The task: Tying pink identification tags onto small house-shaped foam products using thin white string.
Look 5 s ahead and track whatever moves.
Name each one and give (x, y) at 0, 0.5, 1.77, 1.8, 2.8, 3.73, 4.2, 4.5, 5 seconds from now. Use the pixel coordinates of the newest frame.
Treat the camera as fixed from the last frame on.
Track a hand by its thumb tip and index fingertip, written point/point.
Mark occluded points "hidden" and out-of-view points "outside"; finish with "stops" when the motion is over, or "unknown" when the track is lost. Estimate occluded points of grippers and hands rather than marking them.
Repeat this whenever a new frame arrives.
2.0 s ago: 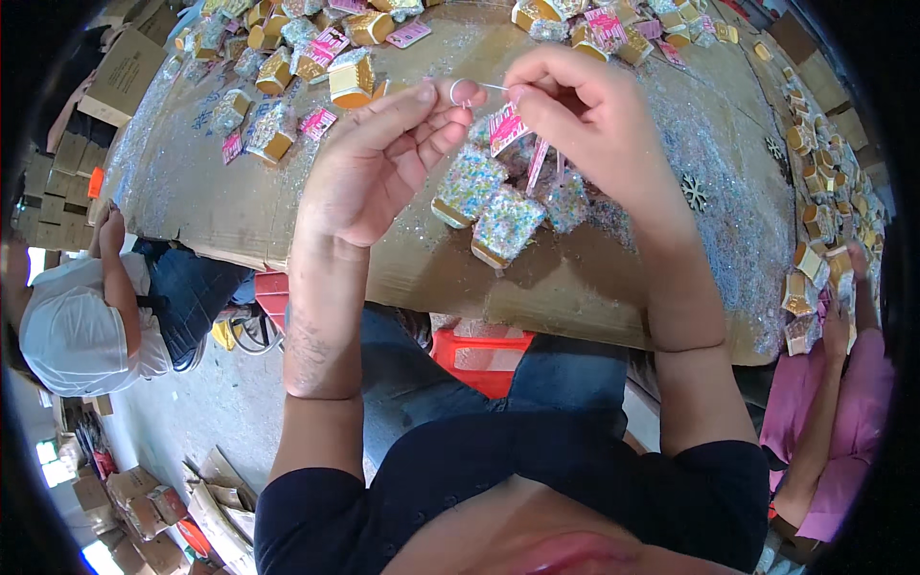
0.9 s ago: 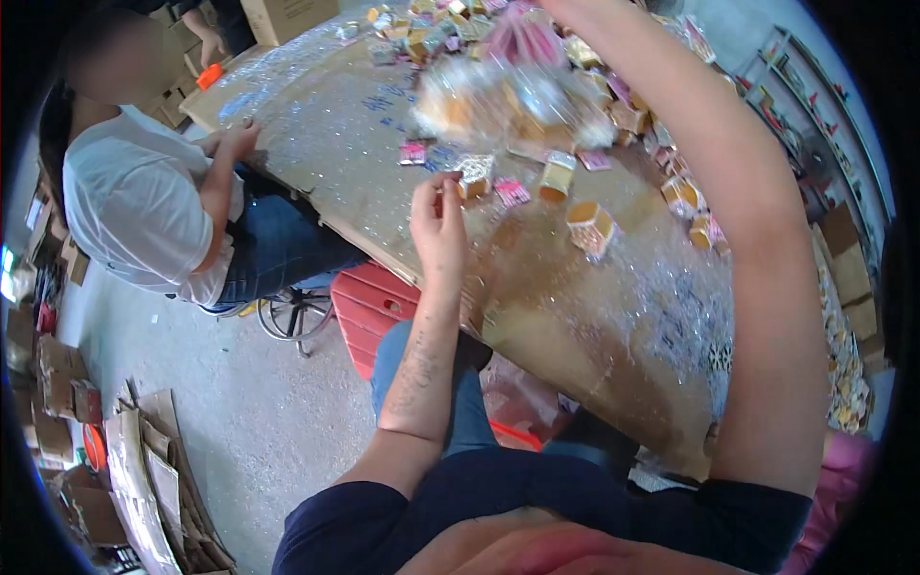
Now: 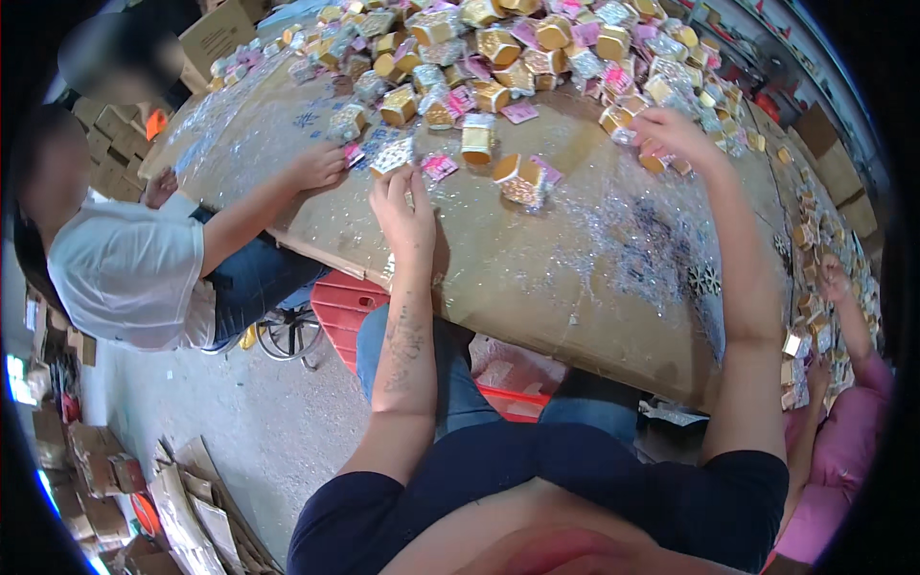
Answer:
left hand: (416, 177)/(412, 172) (423, 185)/(409, 172) (445, 195)/(439, 178) (446, 196)/(440, 180) (448, 197)/(446, 189) (472, 210)/(443, 157) (565, 337)/(561, 265) (573, 319)/(572, 267) (561, 289)/(559, 261)
right hand: (634, 121)/(633, 130) (658, 88)/(665, 82) (670, 153)/(668, 142) (673, 154)/(668, 144) (623, 83)/(614, 82) (615, 72)/(599, 59) (593, 74)/(596, 63) (633, 119)/(619, 109) (717, 313)/(722, 307)

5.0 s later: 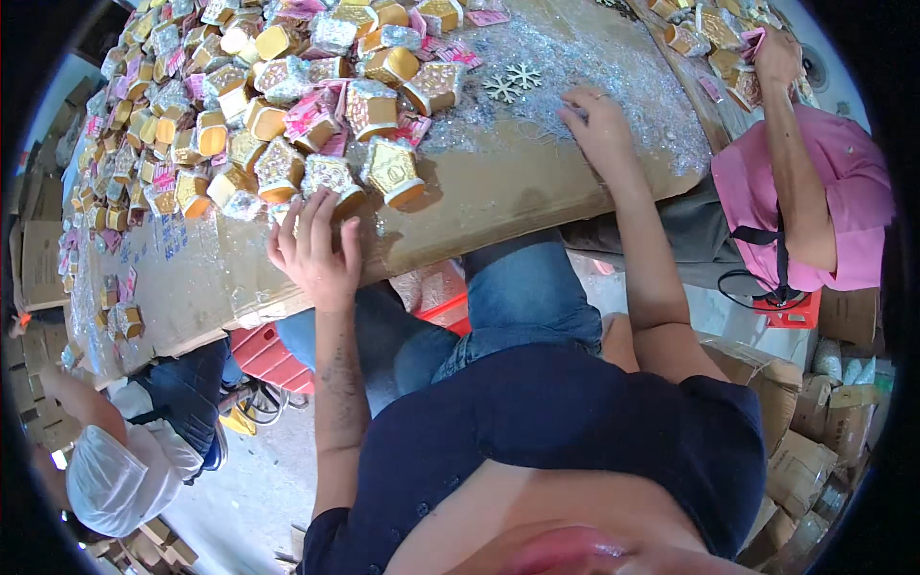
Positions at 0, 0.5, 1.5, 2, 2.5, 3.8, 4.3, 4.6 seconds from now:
left hand: (354, 215)/(334, 193) (343, 212)/(332, 192) (469, 163)/(484, 138) (424, 137)/(435, 120) (414, 136)/(419, 128) (263, 186)/(225, 157) (251, 201)/(202, 190) (333, 238)/(288, 173)
right hand: (562, 103)/(566, 94) (574, 77)/(573, 72) (243, 440)/(257, 388) (274, 231)/(272, 180) (326, 233)/(284, 199) (584, 32)/(580, 25) (560, 41)/(552, 34) (478, 40)/(460, 35)

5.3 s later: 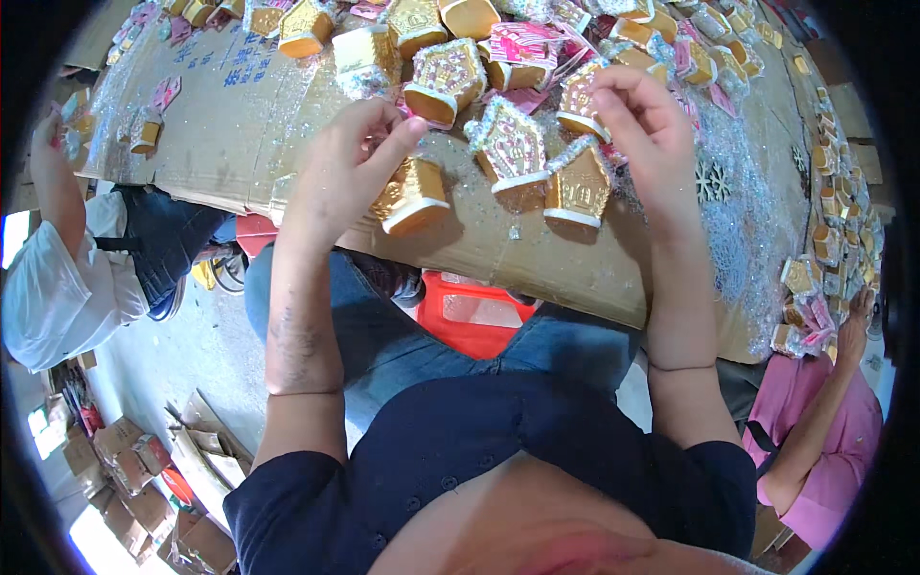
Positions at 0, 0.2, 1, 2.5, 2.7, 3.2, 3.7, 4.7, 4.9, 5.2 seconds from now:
gold foam house with glitter roof and pink tag: (410, 197) (395, 218) (380, 224) (450, 224) (453, 234) (442, 252) (526, 247) (527, 241) (530, 243) (525, 275)
foam house with sprinkled roof and pink tag: (367, 60) (367, 60) (367, 60) (367, 60) (367, 60) (367, 60) (367, 60) (378, 71) (398, 96) (431, 112)
thin white string: hidden hidden hidden (521, 205) (516, 205) (502, 206) (610, 153) (596, 135) (553, 148) (498, 168)
left hand: (420, 136)/(399, 133) (413, 148)/(389, 125) (394, 146)/(386, 86) (500, 215)/(509, 180) (489, 203)/(494, 171) (482, 224)/(484, 208) (383, 136)/(360, 126) (371, 94)/(396, 103) (383, 107)/(416, 112) (454, 160)/(484, 139)
right hand: (596, 99)/(588, 89) (576, 108)/(573, 101) (573, 125)/(568, 115) (524, 213)/(515, 195) (519, 214)/(504, 137) (512, 224)/(496, 202) (599, 165)/(565, 160) (593, 151)/(567, 141) (563, 152)/(546, 133) (534, 175)/(513, 156)

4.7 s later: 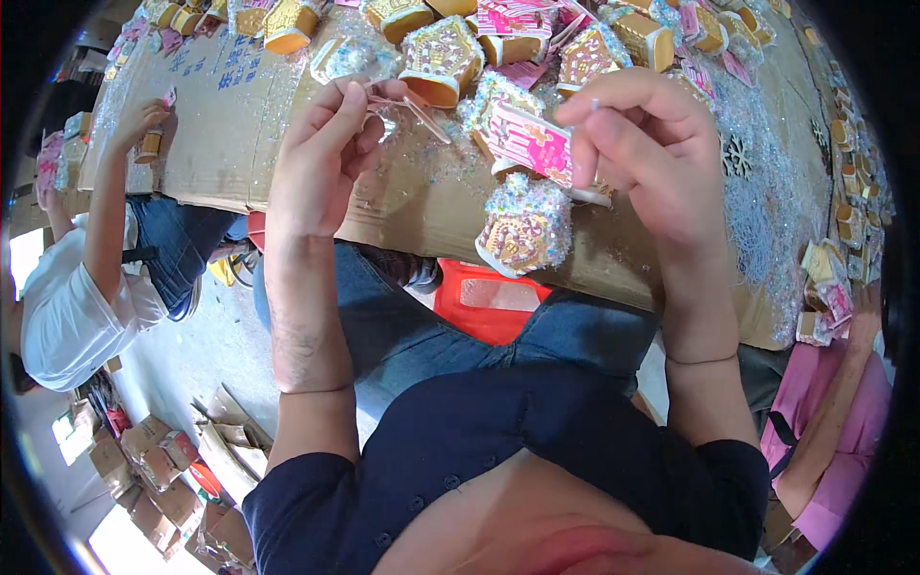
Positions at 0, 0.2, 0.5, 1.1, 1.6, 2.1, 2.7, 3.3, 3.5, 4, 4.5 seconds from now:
gold foam house with glitter roof and pink tag: (525, 227) (530, 229) (529, 263) (525, 274) (514, 246) (556, 262) (546, 253) (549, 253) (551, 254) (547, 226) (557, 209)
foam house with sprinkled roof and pink tag: (355, 60) (366, 84) (400, 97) (482, 195) (571, 327) (631, 314) (617, 303) (623, 302) (625, 304) (620, 284) (616, 274)
gingerbread foam house with white trim and pink tag: (441, 60) (441, 60) (441, 60) (441, 60) (441, 60) (390, 100) (359, 152) (335, 127) (350, 121) (363, 157) (468, 173)
white and pink foam house with pink tag: (503, 115) (503, 115) (503, 115) (503, 115) (503, 115) (503, 115) (503, 115) (503, 115) (503, 115) (465, 121) (546, 111)
thin white string: (594, 106) (548, 124) (492, 149) (499, 164) (574, 188) (662, 226) (678, 204) (665, 195) (666, 196) (690, 128) hidden
left hand: (357, 83)/(385, 90) (364, 96)/(400, 97) (443, 144)/(477, 119) (460, 172)/(465, 156) (498, 198)/(501, 168) (425, 106)/(404, 69) (348, 115)/(345, 98) (443, 126)/(441, 88) (451, 129)/(447, 102) (330, 106)/(350, 119) (389, 160)/(448, 107)
right hand: (591, 124)/(562, 115) (560, 127)/(540, 108) (533, 155)/(507, 135) (520, 155)/(498, 115) (578, 308)/(566, 295) (640, 247)/(618, 240) (655, 227)/(634, 215) (641, 224)/(620, 208) (641, 221)/(623, 210) (672, 152)/(642, 143) (574, 169)/(566, 153)

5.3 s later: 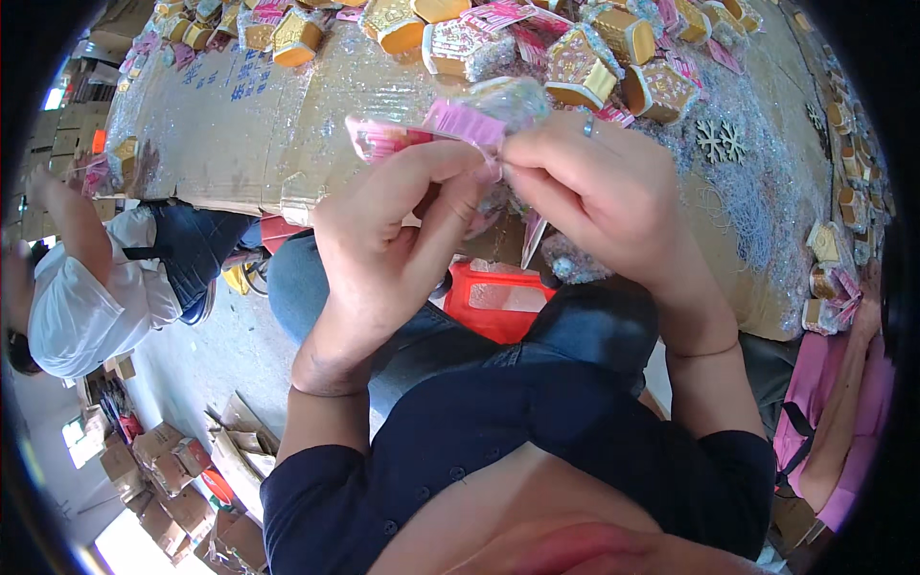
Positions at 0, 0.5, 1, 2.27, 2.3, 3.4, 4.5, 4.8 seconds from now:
foam house with sprinkled roof and pink tag: (578, 259) (585, 255) hidden (669, 334) (667, 332) (668, 328) (670, 263) (641, 289)
gingerbread foam house with white trim and pink tag: (482, 208) (496, 244) (505, 286) hidden hidden hidden hidden hidden
white and pink foam house with pink tag: (503, 103) (478, 131) (539, 212) (575, 250) (572, 250) (586, 268) (540, 213) hidden
gold foam house with glitter roof and pink tag: (603, 153) (603, 153) (603, 153) (603, 153) (603, 153) (603, 153) (580, 129) (580, 144)
small gold foam house with pink tag: hidden hidden (414, 17) (428, 139) (422, 160) (486, 204) (533, 122) (509, 187)
left hand: (475, 178)/(475, 162) (458, 198)/(472, 187) (495, 189)/(495, 160) (416, 47)/(435, 39) (440, 68)/(457, 61) (540, 125)/(555, 115) (463, 96)/(446, 96) (475, 87)/(456, 84)
right hand: (516, 172)/(510, 155) (535, 203)/(496, 172) (592, 301)/(573, 299) (822, 253)/(788, 256) (823, 264)/(792, 268) (816, 285)/(798, 292) (604, 176)/(585, 171) (575, 256)/(551, 248)

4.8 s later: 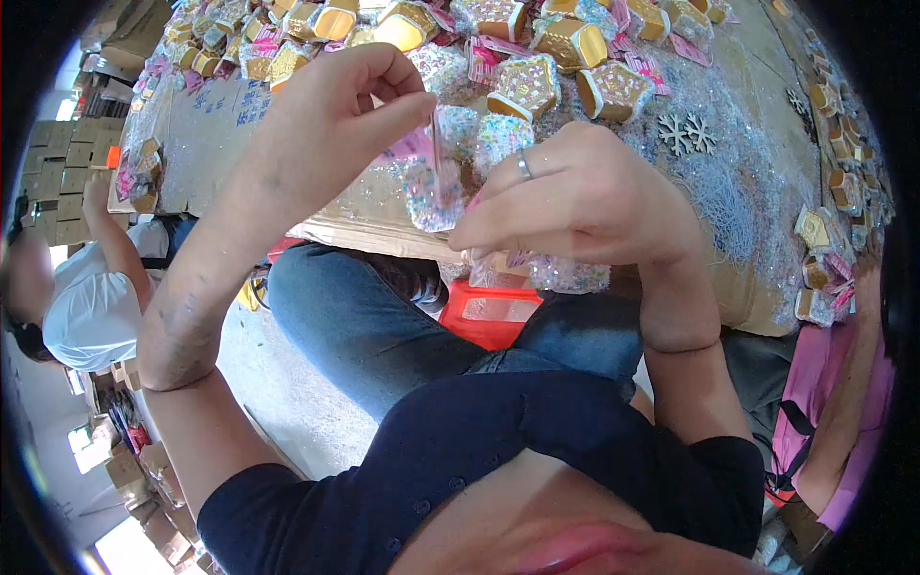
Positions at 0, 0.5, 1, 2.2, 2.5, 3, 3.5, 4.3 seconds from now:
foam house with sprinkled roof and pink tag: (569, 270) (581, 255) (586, 253) (572, 257) (562, 241) (497, 244) (514, 250) (492, 263)
small gold foam house with pink tag: (436, 187) (441, 209) (456, 198) (443, 199) (442, 164) hidden hidden hidden
thin white string: hidden hidden hidden (460, 90) (504, 95) (590, 126) (478, 110) (495, 116)
left hand: (418, 107)/(406, 107) (389, 103)/(404, 125) (396, 120)/(436, 103) (432, 106)/(428, 92) (443, 69)/(445, 65) (471, 37)/(479, 35) (428, 77)/(437, 71) (383, 79)/(393, 77)
right hand: (501, 243)/(475, 237) (514, 161)/(490, 145) (506, 161)/(487, 145) (483, 116)/(471, 94) (572, 67)/(503, 44) (555, 53)/(509, 33) (529, 60)/(498, 47) (546, 100)/(522, 99)

